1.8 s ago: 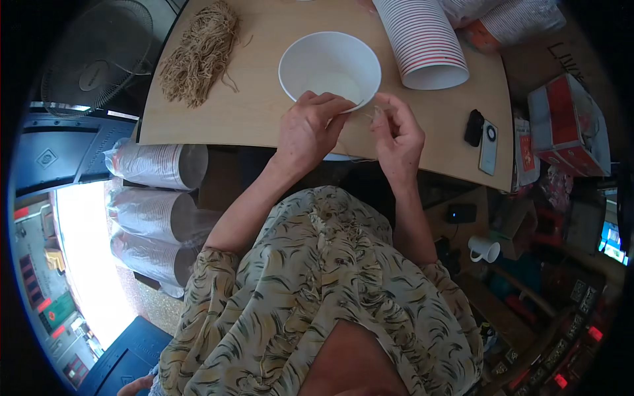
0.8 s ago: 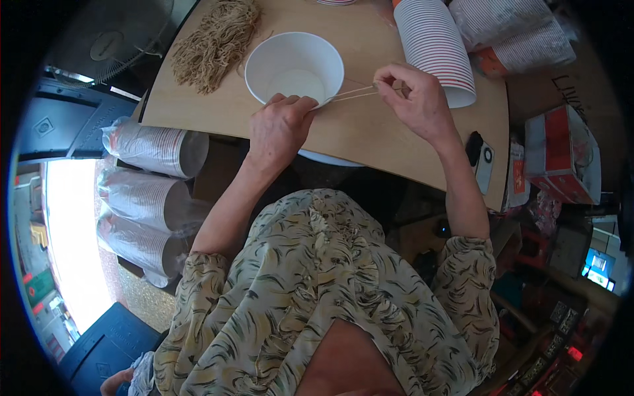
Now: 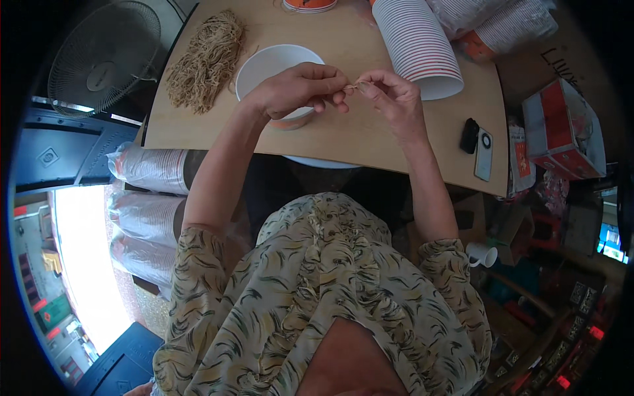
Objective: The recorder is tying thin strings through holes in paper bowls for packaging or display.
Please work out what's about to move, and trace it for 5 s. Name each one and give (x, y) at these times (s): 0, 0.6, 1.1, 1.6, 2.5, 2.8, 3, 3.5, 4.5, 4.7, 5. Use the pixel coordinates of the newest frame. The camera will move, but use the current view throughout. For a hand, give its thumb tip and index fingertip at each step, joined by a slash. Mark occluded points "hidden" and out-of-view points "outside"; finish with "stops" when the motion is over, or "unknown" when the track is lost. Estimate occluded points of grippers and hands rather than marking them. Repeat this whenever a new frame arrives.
thin tan string: (353, 86) (354, 89) (350, 92) (343, 90) (334, 87) (329, 90) (329, 91) (333, 98) (340, 105) (336, 104) (334, 107)
left hand: (343, 80)/(348, 96) (342, 87)/(344, 97) (338, 100)/(344, 96) (335, 100)/(337, 84) (316, 85)/(320, 83) (321, 89)/(325, 86) (321, 90)/(324, 88) (326, 96)/(328, 94) (327, 100)/(327, 100) (326, 101)/(327, 102) (326, 105)/(327, 102)
right hand: (361, 84)/(359, 82) (365, 89)/(361, 86) (358, 86)/(354, 88) (349, 86)/(350, 90) (343, 94)/(342, 87) (332, 100)/(336, 90) (332, 100)/(334, 94) (336, 100)/(337, 100) (351, 89)/(342, 89) (339, 92)/(333, 92) (334, 99)/(333, 96)

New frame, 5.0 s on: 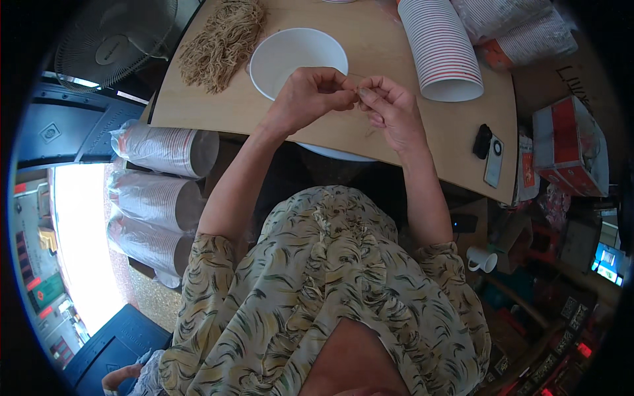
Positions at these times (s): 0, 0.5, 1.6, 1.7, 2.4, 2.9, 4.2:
orange paper bowl with white interior: (297, 66) (297, 66) (297, 66) (297, 66) (297, 66) (297, 66) (312, 62)
thin tan string: (360, 99) (358, 104) (361, 97) (360, 96) (365, 91) (375, 113) (394, 76)
left hand: (353, 96)/(352, 93) (348, 101)/(349, 95) (351, 97)/(347, 94) (351, 97)/(347, 94) (354, 96)/(354, 86) (356, 111)/(355, 106) (327, 100)/(319, 92)
right hand: (361, 90)/(359, 87) (358, 100)/(357, 97) (368, 89)/(363, 92) (366, 90)/(361, 92) (377, 87)/(374, 88) (386, 120)/(386, 119) (430, 122)/(418, 120)

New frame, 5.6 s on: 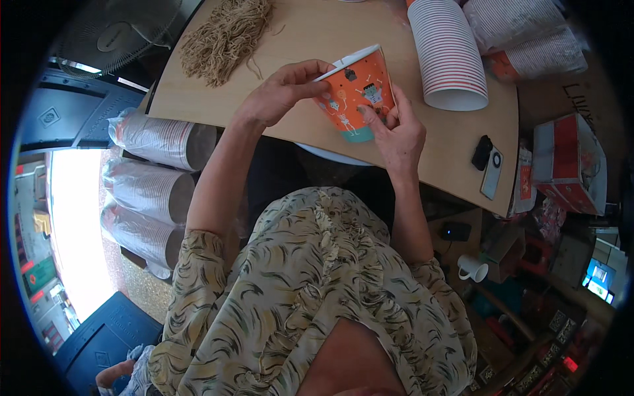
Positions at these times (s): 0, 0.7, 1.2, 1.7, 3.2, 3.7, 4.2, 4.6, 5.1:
orange paper bowl with white interior: (357, 95) (357, 95) (358, 95) (339, 68) (341, 70) (339, 71) (336, 70) (341, 72) (346, 79)
thin tan string: (343, 62) (343, 62) (340, 60) (413, 67) (376, 121) (372, 91) (356, 94) (357, 97) (370, 119)
left hand: (329, 85)/(339, 78) (334, 82)/(342, 82) (351, 99)/(351, 83) (345, 109)/(345, 90) (351, 144)/(352, 139) (338, 94)/(338, 85) (341, 94)/(341, 85) (350, 106)/(351, 96) (354, 122)/(357, 115)
right hand: (361, 110)/(392, 86) (362, 113)/(393, 89) (368, 116)/(395, 91) (447, 91)/(436, 82) (382, 144)/(381, 143) (377, 103)/(385, 102) (357, 103)/(366, 105) (358, 108)/(366, 109) (381, 121)/(385, 117)

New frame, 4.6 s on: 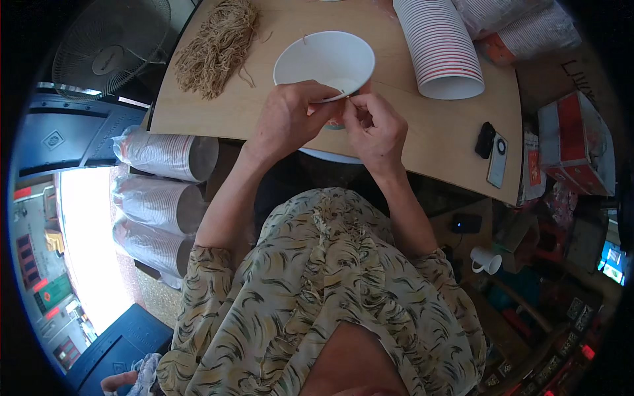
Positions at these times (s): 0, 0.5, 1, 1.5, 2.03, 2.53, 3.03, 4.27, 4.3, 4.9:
orange paper bowl with white interior: (325, 72) (332, 78) (339, 89) (324, 81) (326, 87) (335, 95) (334, 93) (334, 93) (334, 93) (328, 97)
thin tan string: (346, 95) (362, 116) (368, 103) (338, 99) (332, 83) (328, 101) (335, 99) (347, 100) (346, 100) (343, 106)
left hand: (338, 106)/(339, 95) (345, 121)/(348, 114) (340, 130)/(340, 125) (337, 99)/(336, 102) (336, 102)/(340, 109) (332, 95)/(340, 105) (338, 99)/(340, 117) (334, 108)/(345, 122) (334, 108)/(345, 121) (330, 113)/(339, 121)
right hand: (348, 106)/(356, 106) (374, 117)/(377, 112) (363, 89)/(367, 79) (350, 88)/(351, 76) (338, 48)/(322, 43) (368, 87)/(364, 79) (348, 117)/(344, 100) (359, 120)/(360, 117) (359, 120)/(361, 118) (353, 104)/(352, 105)

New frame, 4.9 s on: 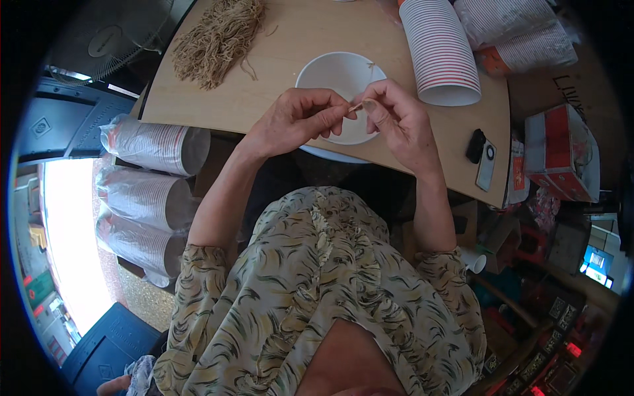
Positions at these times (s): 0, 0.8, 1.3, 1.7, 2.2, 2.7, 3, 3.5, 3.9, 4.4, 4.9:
thin tan string: (357, 106) (357, 96) (350, 98) stops
left hand: (345, 112)/(351, 120) (339, 104)/(341, 99) (342, 104)/(344, 96) (338, 106)/(338, 99) (337, 102)/(333, 97) (331, 95)/(335, 91) (336, 99)/(339, 96) (336, 99)/(339, 96) (342, 106)/(341, 100) stops
right hand: (367, 105)/(365, 105) (366, 92)/(360, 91) (355, 89)/(350, 93) (351, 94)/(347, 97) (360, 86)/(352, 88) (349, 110)/(357, 94) (348, 107)/(352, 100) (350, 106)/(352, 101) (354, 101)/(351, 103) (356, 98)/(349, 101) (352, 96)/(345, 93)

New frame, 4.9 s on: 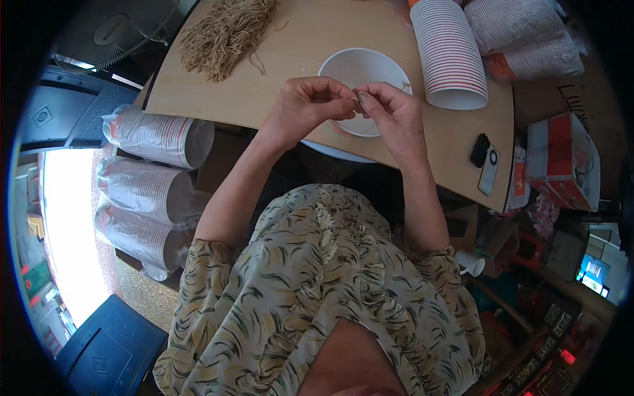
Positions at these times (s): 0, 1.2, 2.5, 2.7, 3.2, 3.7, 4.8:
thin tan string: (358, 98) hidden (361, 107) stops
left hand: (350, 104)/(353, 99) (352, 107)/(349, 103) (352, 111)/(353, 103) (351, 109)/(350, 102) (352, 111)/(353, 105) (351, 109)/(352, 103) (355, 116)/(355, 108)
right hand: (362, 95)/(356, 91) (364, 101)/(358, 95) (365, 105)/(360, 106) (374, 100)/(367, 102) (370, 103)/(364, 108) (371, 98)/(362, 103) (368, 103)/(363, 110)

